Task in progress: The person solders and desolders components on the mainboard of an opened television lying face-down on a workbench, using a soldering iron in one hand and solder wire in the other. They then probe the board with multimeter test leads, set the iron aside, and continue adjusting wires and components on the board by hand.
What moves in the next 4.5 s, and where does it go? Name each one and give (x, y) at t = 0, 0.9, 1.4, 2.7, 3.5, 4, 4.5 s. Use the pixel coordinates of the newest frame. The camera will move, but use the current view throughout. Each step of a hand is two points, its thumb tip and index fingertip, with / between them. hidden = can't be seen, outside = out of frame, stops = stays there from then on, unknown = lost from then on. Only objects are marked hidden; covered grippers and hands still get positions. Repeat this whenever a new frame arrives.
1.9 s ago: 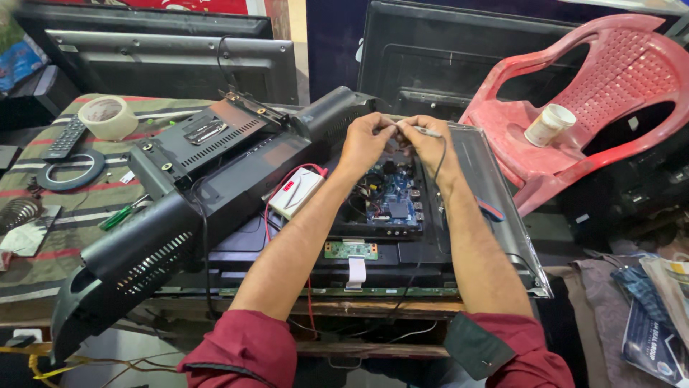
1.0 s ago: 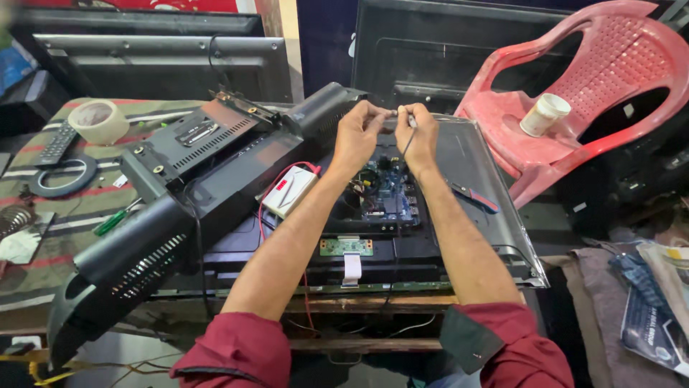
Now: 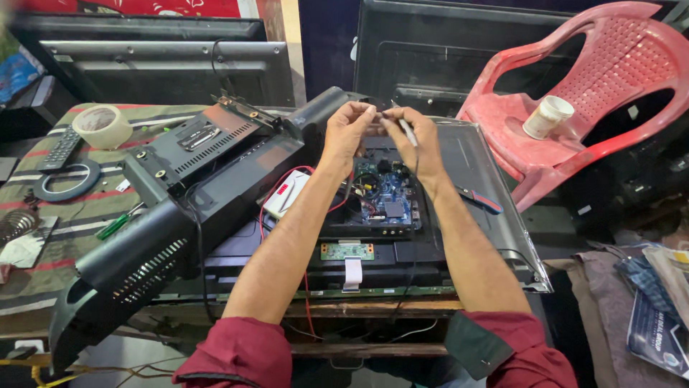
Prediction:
grey test probe with black lead: (407, 129) (410, 131) (407, 135) (415, 131) stops
left hand: (371, 108)/(372, 110) (381, 115)/(384, 112) (371, 108)/(376, 117) (381, 116)/(383, 117) (383, 122)/(385, 123) (385, 121)/(386, 122) (390, 123)/(392, 123)
right hand: (386, 122)/(384, 119) (389, 118)/(387, 120) (386, 124)/(381, 132) (391, 120)/(389, 128) (395, 120)/(393, 123) (397, 117)/(393, 119) (397, 120)/(393, 125)

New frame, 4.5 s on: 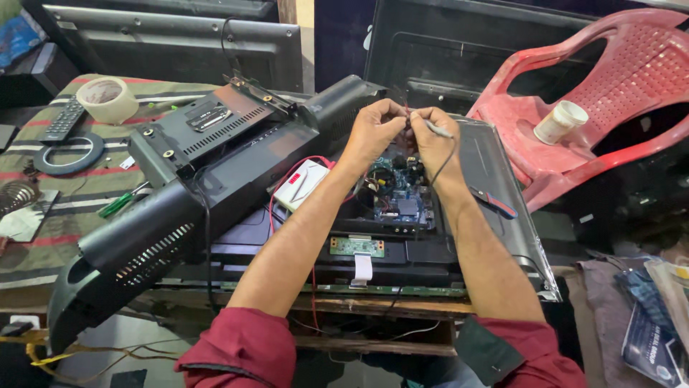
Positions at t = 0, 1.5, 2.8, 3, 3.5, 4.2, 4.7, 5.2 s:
grey test probe with black lead: (436, 128) (453, 125) (452, 124) (453, 125) (459, 127) (433, 128) (446, 126) (425, 153)
red-tipped test probe with red lead: (358, 181) (358, 181) (358, 181) (358, 181) (358, 181) (358, 181) (358, 181) (362, 165)
thin red and black wire: (407, 107) (410, 112) (422, 119) (423, 119) (420, 122) (407, 106) (411, 111) (385, 125)
left hand: (406, 118)/(407, 118) (412, 118)/(412, 120) (418, 127)/(416, 132) (419, 133)/(417, 136) (409, 122)/(410, 124) (401, 117)/(407, 114) (394, 120)/(401, 112) (387, 122)/(389, 124)
right hand: (413, 115)/(409, 120) (420, 109)/(418, 114) (434, 101)/(431, 109) (436, 102)/(431, 109) (442, 98)/(428, 108) (412, 116)/(407, 114) (424, 107)/(418, 107) (403, 163)/(412, 152)

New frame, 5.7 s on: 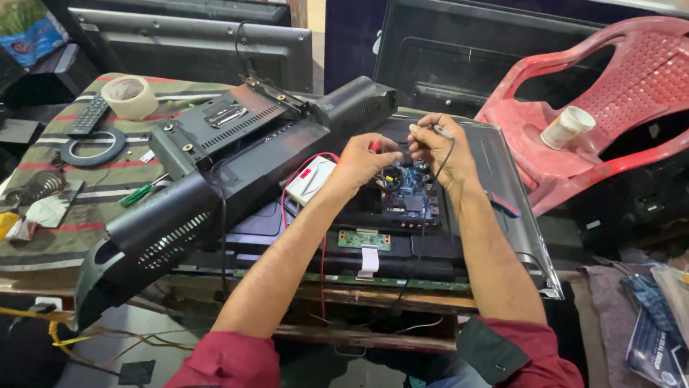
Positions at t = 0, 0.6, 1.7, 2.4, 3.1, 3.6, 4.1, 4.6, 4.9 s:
grey test probe with black lead: (439, 130) (421, 141) (441, 131) (433, 132) (424, 143) (424, 143) (424, 140) (434, 139) (435, 135)
red-tipped test probe with red lead: (374, 148) (372, 134) (379, 133) (379, 140) (380, 133) (379, 134) (377, 132) (377, 135) (379, 139)
thin red and black wire: (405, 143) (396, 132) hidden (408, 120) (409, 118) (411, 110) (400, 99) (402, 100) (401, 105)
left hand: (401, 155)/(397, 150) (396, 139)/(394, 136) (399, 131)/(402, 130) (402, 120)/(403, 127) (403, 114)/(402, 116) stops
right hand: (416, 127)/(421, 125) (402, 137)/(405, 125) (434, 109)/(439, 123) (414, 128)/(415, 118) (411, 130)/(408, 135) (410, 133)/(411, 132) (404, 134)/(411, 129) (415, 123)/(412, 130) (417, 124)/(411, 130)

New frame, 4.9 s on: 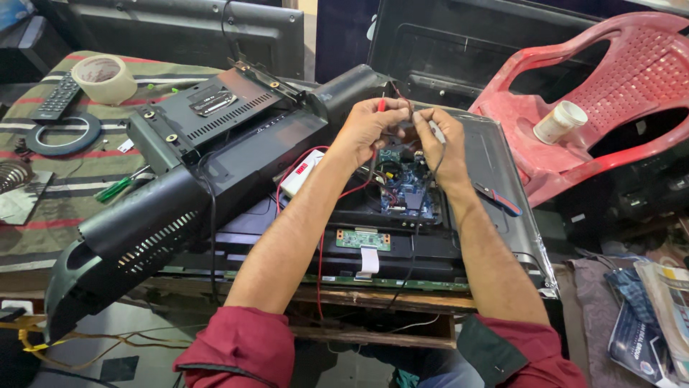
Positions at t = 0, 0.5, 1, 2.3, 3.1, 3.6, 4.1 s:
thin red and black wire: (401, 96) (409, 96) (412, 95) (427, 99) (409, 83) (408, 84) (403, 86)
left hand: (404, 110)/(406, 108) (409, 114)/(410, 113) (416, 118)/(417, 112) (412, 116)/(415, 114) (397, 108)/(400, 99) (397, 108)/(398, 97) (399, 112)/(392, 102)
right hand: (416, 117)/(410, 122) (418, 118)/(417, 116) (424, 112)/(423, 116) (428, 113)/(423, 116) (444, 110)/(433, 102) (431, 112)/(428, 112) (425, 115)/(426, 108)

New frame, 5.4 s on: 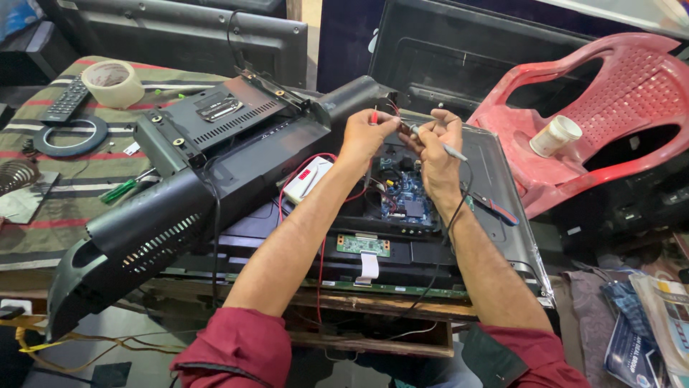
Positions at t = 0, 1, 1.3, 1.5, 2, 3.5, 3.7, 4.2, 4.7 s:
grey test probe with black lead: (439, 143) (457, 140) (455, 140) (455, 139) (457, 139) (455, 138) (452, 138) (436, 151) (434, 150)
red-tipped test probe with red lead: (372, 131) (387, 130) (385, 131) (385, 130) (387, 127) (402, 122) (399, 126) (392, 127) (391, 127)
thin red and black wire: (394, 109) (405, 105) (406, 105) (406, 105) (406, 105) (411, 108) (406, 103) stops
left hand: (398, 119)/(395, 121) (395, 110)/(398, 114) (394, 108)/(395, 116) (393, 106)/(394, 117) (393, 102)/(394, 117) (405, 101)/(408, 111) (398, 101)/(403, 109) (396, 107)/(400, 108) (392, 106)/(396, 110)
right hand: (423, 129)/(434, 111) (439, 126)/(449, 113) (439, 127)/(449, 113) (438, 126)/(448, 114) (440, 127)/(449, 113) (440, 123)/(451, 111) (437, 124)/(448, 113) (421, 136)/(430, 125) (421, 131)/(429, 125)

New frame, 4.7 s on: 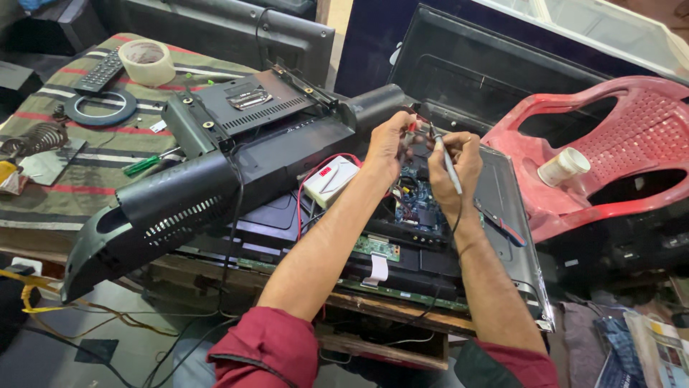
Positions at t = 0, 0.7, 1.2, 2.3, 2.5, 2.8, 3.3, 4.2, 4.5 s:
grey test probe with black lead: (449, 165) (452, 164) (463, 162) (468, 165) (469, 165) (476, 166) (473, 149) (440, 168) (412, 192)
red-tipped test probe with red lead: (408, 138) (407, 143) (407, 147) (409, 146) (408, 146) (408, 147) (405, 149) (391, 190) (397, 205)
left hand: (412, 118)/(415, 122) (410, 112)/(416, 115) (411, 116)/(412, 119) (413, 120)/(416, 124) (414, 120)/(416, 125) (413, 118)/(415, 122) (414, 116)/(416, 127) (396, 160)/(402, 157) (402, 186)/(404, 180)
right hand: (438, 145)/(447, 139) (442, 144)/(452, 138) (452, 138)/(462, 135) (460, 144)/(465, 141) (461, 143)/(466, 140) (468, 142)/(473, 141) (463, 133)/(466, 128) (441, 184)/(437, 148) (381, 227)/(400, 189)

